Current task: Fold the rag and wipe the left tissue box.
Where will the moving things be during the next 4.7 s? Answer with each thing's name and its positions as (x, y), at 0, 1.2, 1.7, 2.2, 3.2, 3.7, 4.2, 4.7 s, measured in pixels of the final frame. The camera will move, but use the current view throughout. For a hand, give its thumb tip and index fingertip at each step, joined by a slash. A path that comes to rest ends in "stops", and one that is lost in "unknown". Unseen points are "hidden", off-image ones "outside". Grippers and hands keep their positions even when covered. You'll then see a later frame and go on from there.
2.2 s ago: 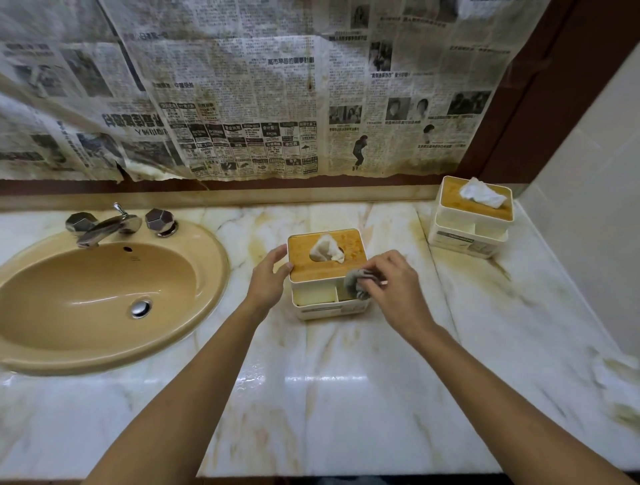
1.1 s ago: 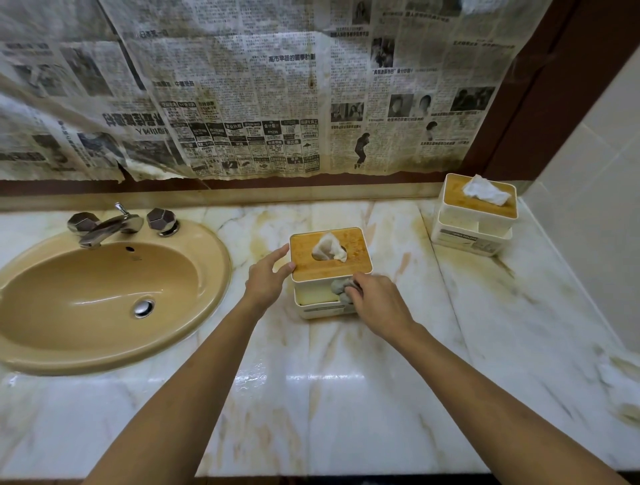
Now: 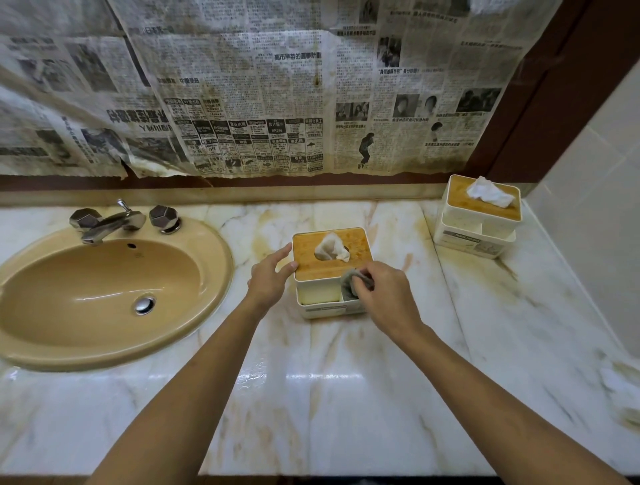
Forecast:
white tissue box with wooden lid: (332, 270) (334, 276) (331, 275) (331, 275) (330, 275) (331, 277) (334, 277) (323, 287)
grey-green rag: (354, 283) (395, 268) (361, 272) (355, 252) (359, 266) (365, 272) (379, 254) (383, 313)
left hand: (294, 260)/(289, 243) (292, 264)/(293, 245) (290, 245)/(292, 235) (290, 247)/(293, 234) (291, 247)/(293, 236) (294, 244)/(299, 233) (321, 292)/(300, 230) (295, 258)/(299, 249)
right hand: (358, 277)/(358, 282) (380, 258)/(378, 223) (366, 254)/(363, 233) (359, 241)/(358, 222) (360, 255)/(365, 234) (371, 253)/(365, 244) (375, 229)/(367, 234) (374, 284)/(377, 295)

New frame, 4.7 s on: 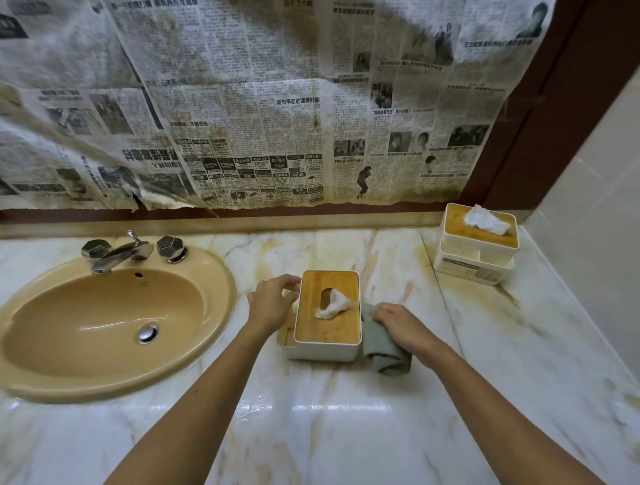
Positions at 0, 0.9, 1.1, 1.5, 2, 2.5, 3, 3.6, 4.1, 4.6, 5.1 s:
white tissue box with wooden lid: (324, 316) (325, 317) (323, 317) (320, 316) (321, 316) (322, 316) (324, 316) (324, 316) (329, 324) stops
grey-green rag: (383, 343) (357, 321) (348, 329) (346, 301) (342, 325) (341, 320) (346, 291) (346, 291) (372, 313) (385, 314) (373, 320)
left hand: (296, 287)/(300, 278) (301, 278)/(301, 276) (313, 286)/(305, 276) (307, 294)/(305, 279) (308, 294)/(303, 278) (307, 294)/(303, 277) (307, 294)/(303, 277) (307, 295)/(304, 278) (350, 325)/(308, 279) (345, 339)/(323, 271) (328, 354)/(336, 277)
right hand: (374, 313)/(377, 324) (362, 294)/(356, 286) (348, 313)/(349, 291) (348, 292)/(356, 268) (342, 319)/(352, 290) (343, 312)/(350, 285) (346, 284)/(354, 260) (348, 280)/(353, 258) (369, 281)/(370, 296) (386, 286)/(375, 284) (372, 294)/(362, 282)

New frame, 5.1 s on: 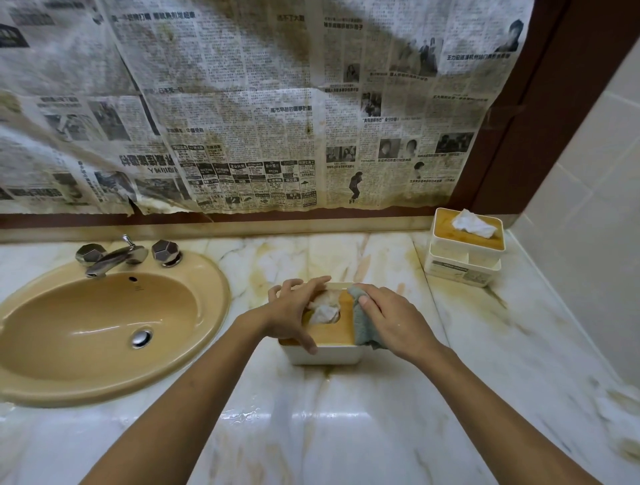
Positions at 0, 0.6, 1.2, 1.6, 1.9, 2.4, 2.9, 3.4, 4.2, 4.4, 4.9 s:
white tissue box with wooden lid: (325, 325) (322, 325) (323, 324) (322, 324) (322, 324) (321, 325) (320, 325) (326, 325) (357, 326) stops
grey-green rag: (364, 319) (345, 297) (346, 303) (348, 326) (348, 311) (363, 322) (370, 328) (378, 328) (367, 278) (319, 278) (264, 262)
left hand: (320, 353)/(329, 279) (320, 349)/(316, 284) (319, 350)/(314, 283) (319, 349)/(315, 283) (321, 346)/(316, 284) (316, 310)/(314, 309) (298, 310)/(301, 304) (273, 316)/(285, 310) (301, 284)/(308, 283) (303, 270)/(310, 264) (255, 257)/(245, 240)
right hand: (363, 294)/(353, 283) (346, 289)/(354, 266) (345, 292)/(354, 266) (348, 319)/(356, 291) (347, 301)/(356, 275) (363, 295)/(359, 288) (368, 302)/(364, 295) (376, 298)/(369, 295) (369, 259)/(363, 233) (321, 263)/(312, 245) (269, 229)/(263, 227)

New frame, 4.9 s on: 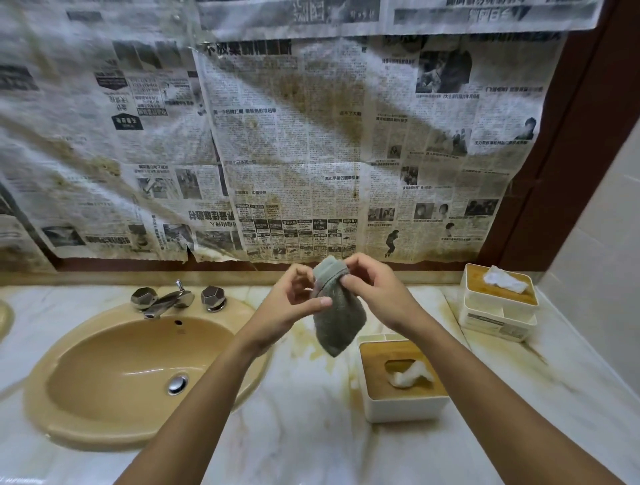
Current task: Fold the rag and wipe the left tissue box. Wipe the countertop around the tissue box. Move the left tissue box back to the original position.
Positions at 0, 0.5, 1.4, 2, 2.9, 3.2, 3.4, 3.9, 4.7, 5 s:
white tissue box with wooden lid: (402, 380) (402, 380) (402, 380) (402, 380) (402, 380) (402, 380) (402, 380) (402, 380) (402, 378) (394, 365)
grey-green rag: (337, 306) (303, 343) (324, 364) (332, 306) (308, 358) (309, 365) (312, 384) (330, 431) (339, 430) (339, 430)
left hand: (331, 301)/(318, 287) (292, 326)/(290, 326) (264, 327)/(260, 314) (260, 318)/(253, 305) (259, 318)/(254, 305) (261, 320)/(253, 305) (266, 334)/(258, 317) (285, 378)/(287, 369) (367, 346)/(361, 354) (358, 333)/(357, 342)
right hand: (342, 277)/(337, 275) (312, 308)/(310, 308) (300, 361)/(319, 341) (313, 300)/(326, 288) (291, 356)/(296, 333) (291, 364)/(292, 340) (292, 387)/(291, 359) (328, 436)/(315, 410) (431, 362)/(433, 369) (422, 342)/(424, 355)

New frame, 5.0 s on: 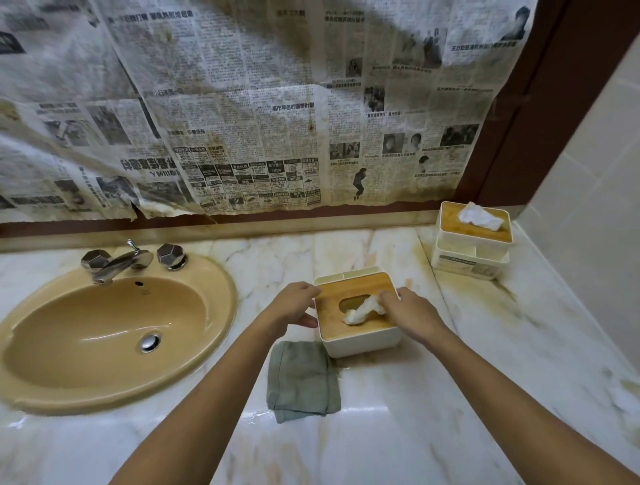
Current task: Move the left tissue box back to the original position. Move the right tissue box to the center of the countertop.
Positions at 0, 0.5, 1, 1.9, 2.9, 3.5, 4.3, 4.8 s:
white tissue box with wooden lid: (358, 313) (305, 278) (290, 275) (287, 263) (271, 253) (260, 250) stops
left hand: (318, 286)/(319, 293) (264, 264)/(268, 270) (250, 264)/(254, 270) (263, 240)/(266, 248) (235, 231)/(244, 240) (220, 239)/(226, 245) (356, 228)/(362, 232) (446, 210)/(436, 214)
right hand: (384, 291)/(388, 302) (322, 248)/(327, 257) (313, 248)/(313, 246) (304, 231)/(296, 248) (299, 229)/(312, 234) (290, 243)/(289, 234) (439, 237)/(427, 233) (516, 221)/(521, 218)

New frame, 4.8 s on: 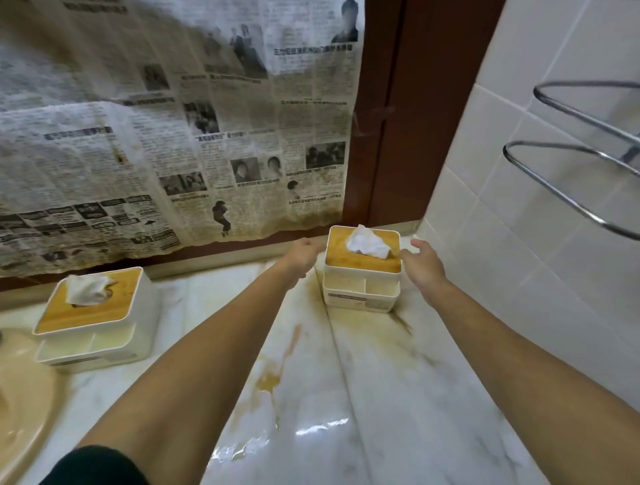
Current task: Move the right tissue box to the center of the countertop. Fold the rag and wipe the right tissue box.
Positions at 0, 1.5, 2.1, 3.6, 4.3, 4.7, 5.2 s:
white tissue box with wooden lid: (362, 267) (224, 383) (220, 401) outside outside outside (212, 428)
grey-green rag: outside outside outside (82, 476) (143, 454) (242, 429) (338, 383)
left hand: (325, 242)/(320, 245) (152, 372)/(180, 379) (149, 382)/(178, 385) outside (93, 423)/(92, 414) (205, 386)/(208, 388) (282, 363)/(249, 330)
right hand: (401, 249)/(409, 242) (269, 346)/(260, 368) (269, 364)/(262, 385) outside outside/(138, 447) (243, 424)/(230, 412) (348, 365)/(332, 368)

